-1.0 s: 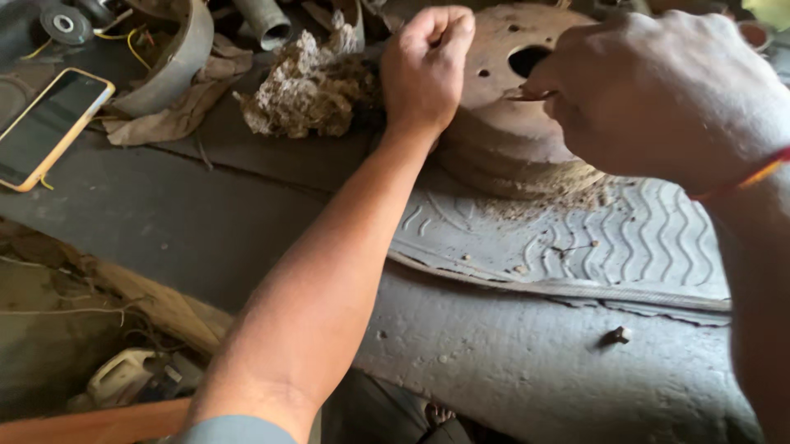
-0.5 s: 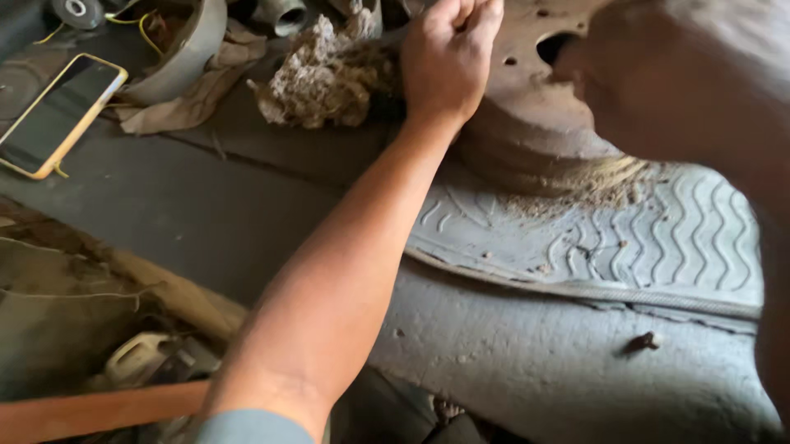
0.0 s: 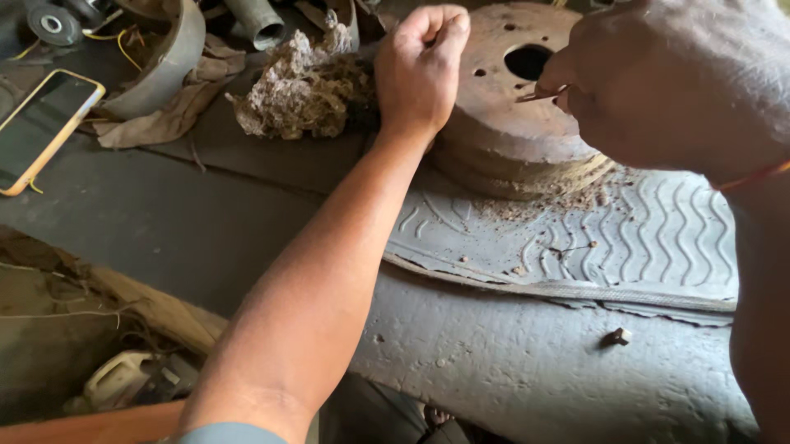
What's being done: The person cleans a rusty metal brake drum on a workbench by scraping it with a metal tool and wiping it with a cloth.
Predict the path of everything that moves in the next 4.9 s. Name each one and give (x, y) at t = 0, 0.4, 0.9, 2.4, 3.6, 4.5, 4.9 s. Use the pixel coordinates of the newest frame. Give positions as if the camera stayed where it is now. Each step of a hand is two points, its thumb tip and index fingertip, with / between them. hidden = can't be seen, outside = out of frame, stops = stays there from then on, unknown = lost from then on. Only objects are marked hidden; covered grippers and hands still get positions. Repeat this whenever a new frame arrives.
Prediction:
thin flat metal scraper blade: (543, 95) (555, 106) (525, 85) (581, 101) (565, 88) (566, 82) (547, 87)
left hand: (462, 14)/(463, 24) (466, 11)/(462, 29) (478, 10)/(474, 20) (465, 17)/(465, 18) (453, 20)/(454, 22) (472, 19)/(472, 20) (457, 21)/(455, 24)
right hand: (565, 89)/(551, 81) (570, 115)/(555, 104) (552, 90)/(541, 76) (607, 108)/(593, 98) (578, 86)/(573, 73) (586, 80)/(591, 68) (571, 75)/(577, 76)

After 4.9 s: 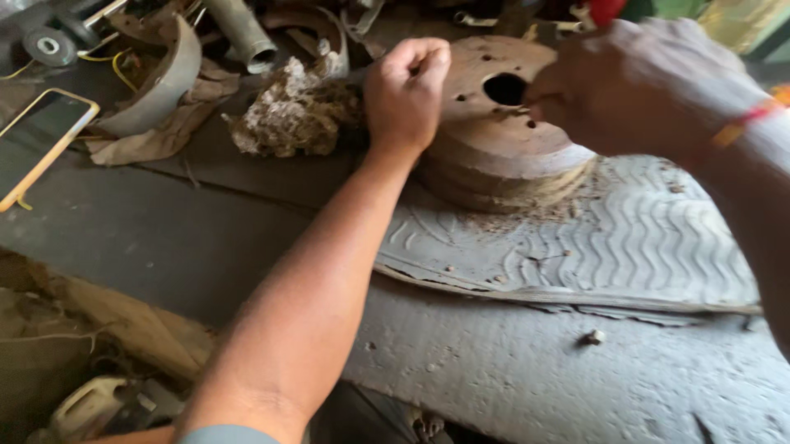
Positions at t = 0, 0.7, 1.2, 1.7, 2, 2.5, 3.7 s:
thin flat metal scraper blade: (523, 110) (515, 95) (533, 95) (517, 101) (503, 100) (510, 114) (533, 108)
left hand: (441, 50)/(439, 53) (449, 43)/(447, 48) (450, 43)/(450, 45) (454, 45)/(456, 50) (457, 53)/(458, 53) (440, 53)/(439, 60) (437, 53)/(438, 53)
right hand: (544, 100)/(549, 101) (522, 113)/(519, 100) (538, 98)/(540, 86) (534, 101)/(533, 88) (531, 93)/(535, 89) (497, 96)/(511, 96) (535, 115)/(544, 115)

